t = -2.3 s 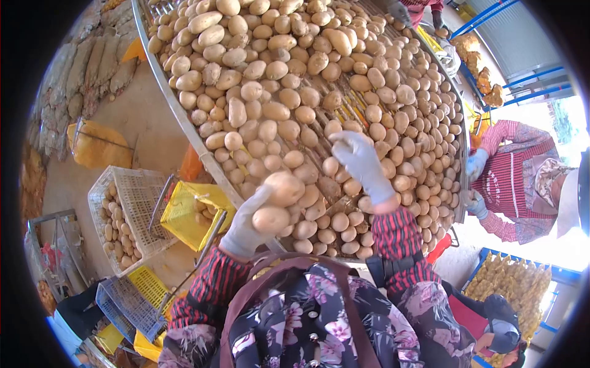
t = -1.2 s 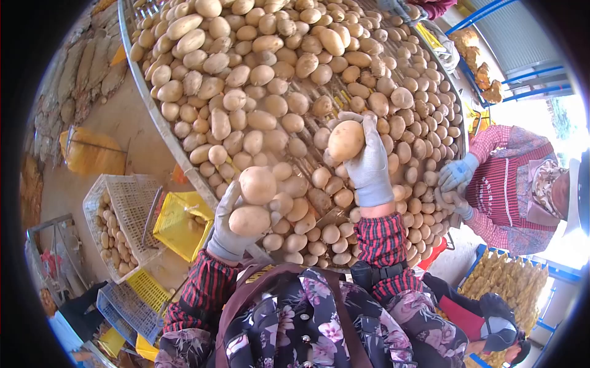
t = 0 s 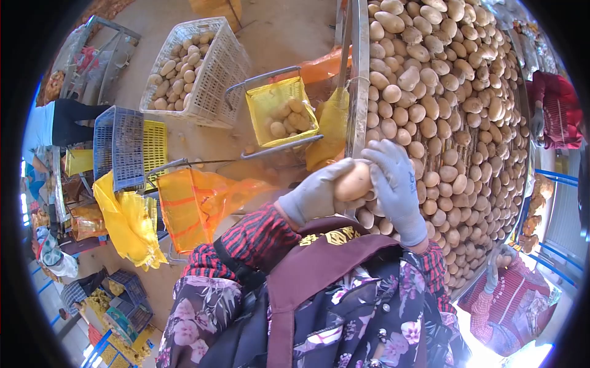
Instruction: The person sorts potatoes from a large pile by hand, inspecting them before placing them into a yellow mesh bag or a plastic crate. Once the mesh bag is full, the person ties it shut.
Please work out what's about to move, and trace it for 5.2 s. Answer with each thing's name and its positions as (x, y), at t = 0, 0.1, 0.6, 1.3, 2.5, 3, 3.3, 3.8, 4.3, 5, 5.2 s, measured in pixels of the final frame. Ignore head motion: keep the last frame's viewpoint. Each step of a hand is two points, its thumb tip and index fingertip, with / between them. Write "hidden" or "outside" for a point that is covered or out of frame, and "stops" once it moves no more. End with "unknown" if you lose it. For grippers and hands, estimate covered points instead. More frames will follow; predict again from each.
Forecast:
large oval potato: (353, 181) (340, 181) (238, 187) hidden hidden hidden hidden hidden hidden hidden hidden
large broad potato: hidden hidden hidden hidden (490, 149) (468, 149) (432, 151) (369, 165) (260, 167) hidden hidden
elongated potato: hidden hidden hidden hidden (496, 169) (483, 188) (467, 197) (422, 192) (368, 172) hidden hidden
left hand: (347, 155)/(373, 164) (331, 155)/(357, 163) (231, 174)/(258, 164) (268, 109)/(280, 105) (480, 143)/(482, 137) (469, 116)/(482, 145) (435, 122)/(444, 139) (356, 130)/(386, 150) (246, 150)/(264, 148) (255, 72)/(261, 68) (306, 44)/(313, 41)
right hand: (373, 167)/(371, 154) (380, 166)/(379, 152) (360, 161)/(358, 146) (392, 162)/(401, 142) (496, 175)/(497, 156) (493, 187)/(486, 168) (481, 188)/(470, 172) (440, 179)/(414, 167) (379, 156)/(363, 146) (387, 172)/(396, 156) (412, 177)/(421, 166)

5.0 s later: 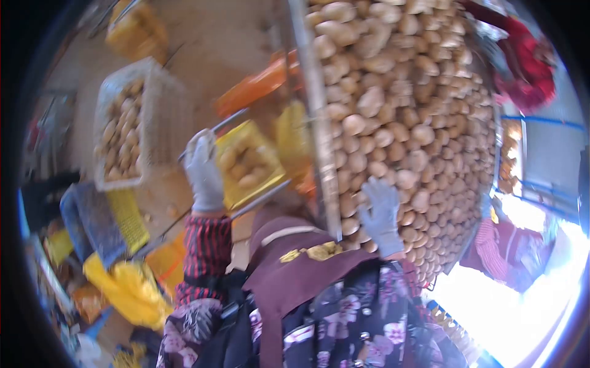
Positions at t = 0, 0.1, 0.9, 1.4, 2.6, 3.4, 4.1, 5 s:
round dimpled potato: hidden hidden (424, 65) (392, 104) (377, 172) (286, 192) hidden hidden
plump oval potato: hidden hidden hidden hidden (420, 150) (301, 159) hidden hidden
left hand: (201, 141)/(205, 132) (247, 100)/(254, 92) (402, 114)/(404, 113) (380, 80)/(394, 85) (388, 143)/(399, 137) (285, 160)/(303, 156) (188, 202)/(191, 189) (204, 192)/(209, 187)
right hand: (362, 204)/(367, 187) (386, 201)/(394, 189) (417, 69)/(429, 58) (407, 66)/(405, 68) (462, 161)/(448, 134) (376, 162)/(365, 158) (342, 178)/(335, 175) (210, 229)/(213, 207)

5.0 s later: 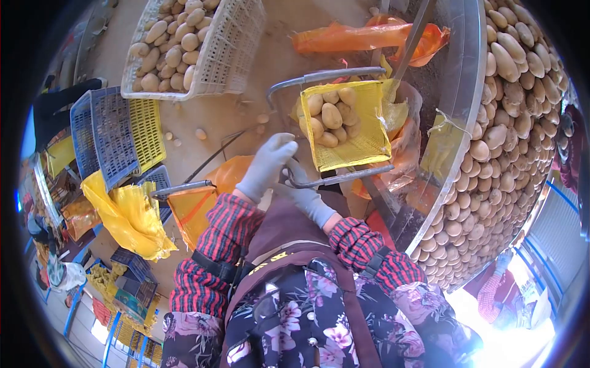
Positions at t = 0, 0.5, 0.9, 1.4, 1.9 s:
yellow mesh bag of potatoes: (341, 124) (347, 133) (343, 132) (294, 108) (292, 107)
left hand: (292, 142)/(293, 136) (316, 136)/(308, 121) (313, 140)/(312, 127) (309, 112)/(312, 111) (308, 116)/(313, 115)
right hand: (273, 185)/(280, 158) (287, 192)/(289, 189) (298, 208)/(299, 200) (258, 93)/(261, 84) (275, 85)/(272, 91)

